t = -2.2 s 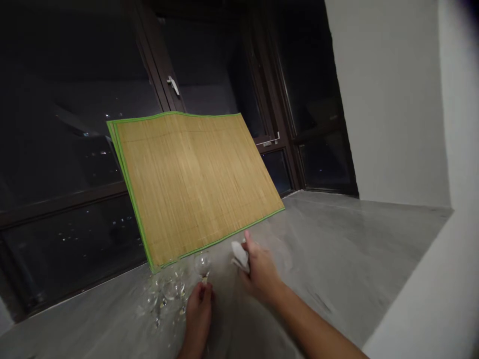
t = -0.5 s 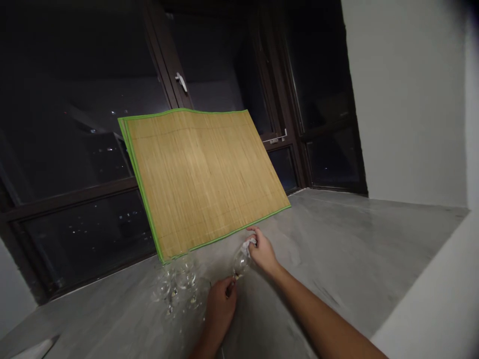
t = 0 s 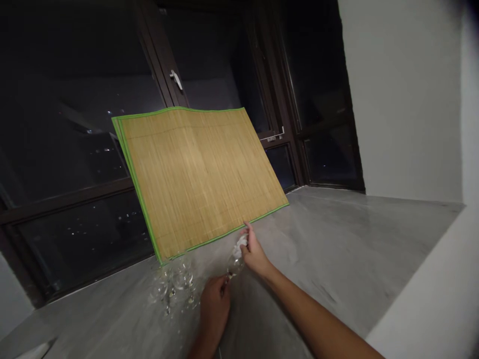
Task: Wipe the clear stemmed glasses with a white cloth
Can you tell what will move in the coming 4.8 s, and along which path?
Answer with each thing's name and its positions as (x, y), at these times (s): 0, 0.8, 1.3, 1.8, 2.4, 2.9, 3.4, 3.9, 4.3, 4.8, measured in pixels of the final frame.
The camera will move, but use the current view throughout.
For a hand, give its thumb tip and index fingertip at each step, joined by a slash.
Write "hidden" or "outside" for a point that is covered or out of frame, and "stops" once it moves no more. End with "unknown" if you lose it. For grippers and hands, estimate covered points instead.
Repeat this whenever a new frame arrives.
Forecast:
white cloth: (240, 246) (239, 254) (237, 262) (238, 263) (241, 259) (237, 257) (238, 262) (242, 255) (237, 257) (233, 258)
right hand: (241, 245)/(243, 224) (240, 249)/(233, 237) (236, 254)/(230, 238) (233, 257)/(228, 242) (243, 247)/(234, 238) (243, 244)/(234, 239) (238, 269)/(230, 251) (239, 249)/(236, 235) (241, 246)/(236, 230) (238, 254)/(229, 237)

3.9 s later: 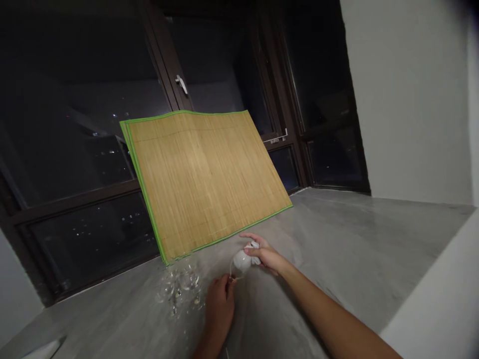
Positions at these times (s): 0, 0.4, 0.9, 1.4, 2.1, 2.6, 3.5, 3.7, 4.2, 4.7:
white cloth: (247, 256) (242, 258) (238, 259) (240, 255) (235, 259) (228, 268) (254, 243) (259, 232) (230, 271) (233, 262)
clear stemmed glass: (239, 266) (237, 267) (234, 266) (232, 264) (225, 266) (221, 265) (242, 250) stops
clear stemmed glass: (192, 282) (192, 282) (192, 282) (192, 282) (192, 282) (192, 282) (192, 282) (190, 282) (198, 285) (203, 286)
left hand: (233, 280)/(236, 283) (230, 280)/(234, 284) (228, 280)/(232, 284) (226, 278)/(231, 283) (227, 275)/(225, 269) (225, 271)/(218, 263) (199, 285)/(183, 288) (203, 286)/(189, 287) (205, 282)/(198, 283) (207, 285)/(201, 281)
right hand: (245, 250)/(241, 236) (246, 247)/(241, 231) (243, 255)/(234, 238) (242, 258)/(235, 237) (237, 264)/(236, 243) (223, 286)/(223, 260) (256, 249)/(259, 235) (257, 237)/(265, 221) (242, 286)/(228, 268) (241, 271)/(231, 244)

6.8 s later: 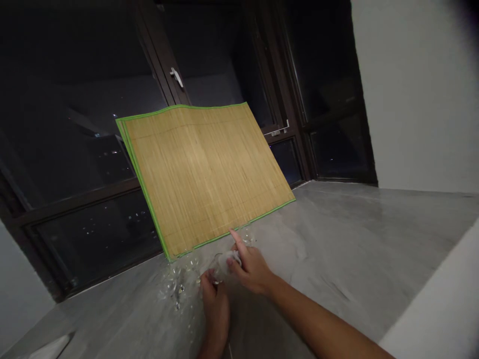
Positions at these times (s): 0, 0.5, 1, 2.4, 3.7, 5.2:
white cloth: (228, 262) (219, 273) (239, 248) (232, 262) (232, 262) (244, 243)
clear stemmed glass: (218, 268) (216, 277) (232, 259) (223, 268) stops
left hand: (221, 272)/(217, 272) (226, 275)/(220, 266) (228, 274)/(221, 265) (228, 274)/(220, 264) (223, 272)/(217, 265) (230, 276)/(225, 263)
right hand: (229, 259)/(230, 228) (222, 275)/(213, 252) (241, 244)/(240, 228) (243, 270)/(228, 246) (236, 263)/(229, 242) (245, 238)/(244, 224)

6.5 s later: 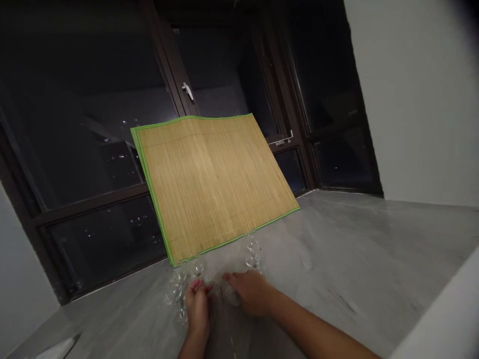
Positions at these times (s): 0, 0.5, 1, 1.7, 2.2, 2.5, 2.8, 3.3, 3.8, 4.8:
white cloth: (231, 292) (242, 284) (245, 278) (229, 283) (231, 265) (238, 265) (231, 273) (231, 273) (232, 273) (235, 262)
clear stemmed glass: (198, 271) (196, 273) (198, 278) (222, 274) (225, 273) (227, 272) (226, 276) (226, 277) (224, 278) (215, 273)
left hand: (205, 282)/(200, 279) (209, 280)/(197, 274) (210, 283)/(202, 273) (223, 282)/(219, 277) (221, 290)/(222, 277) (219, 288)/(219, 275) (219, 292)/(220, 275) (216, 291)/(218, 278) (216, 292)/(219, 277) (215, 283)/(214, 280)
right hand: (240, 299)/(223, 278) (253, 285)/(240, 274) (256, 282)/(241, 263) (240, 283)/(226, 260) (245, 268)/(234, 250) (245, 269)/(236, 248) (240, 274)/(230, 254) (237, 277)/(229, 252) (237, 277)/(233, 253) (238, 267)/(235, 247)

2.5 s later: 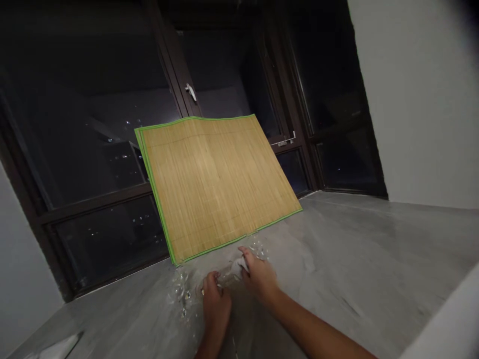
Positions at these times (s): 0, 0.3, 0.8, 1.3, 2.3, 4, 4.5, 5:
white cloth: (239, 266) (233, 274) (233, 274) (233, 274) (236, 263) (233, 308) (239, 289) (240, 284)
clear stemmed glass: (228, 273) (228, 277) (228, 278) (226, 279) (217, 274) (241, 252) stops
right hand: (247, 270)/(237, 249) (241, 276)/(232, 255) (238, 278)/(231, 253) (239, 278)/(234, 254) (239, 268)/(236, 248) (240, 312)/(233, 302) (247, 290)/(237, 278) (248, 288)/(240, 275)

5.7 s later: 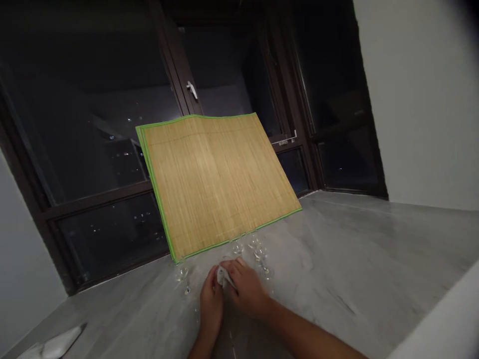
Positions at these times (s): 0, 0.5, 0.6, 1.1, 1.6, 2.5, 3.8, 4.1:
white cloth: (224, 276) (236, 260) (234, 264) (290, 225) (293, 236) (290, 240) (266, 294) (276, 277)
clear stemmed glass: (218, 279) (226, 272) (226, 272) (226, 271) (240, 261) stops
clear stemmed glass: (183, 277) (183, 277) (183, 277) (183, 277) (183, 277) (176, 276) (254, 293) (264, 285)
left hand: (222, 275)/(220, 266) (221, 275)/(222, 267) (219, 274)/(220, 266) (228, 270)/(224, 265) (247, 258)/(242, 252) (185, 271)/(178, 268) (243, 309)/(244, 280) (263, 302)/(255, 273)
right hand: (229, 284)/(218, 268) (242, 264)/(234, 248) (239, 269)/(231, 251) (290, 232)/(294, 218) (295, 240)/(297, 225) (293, 242)/(295, 228) (268, 297)/(264, 266) (275, 274)/(275, 254)

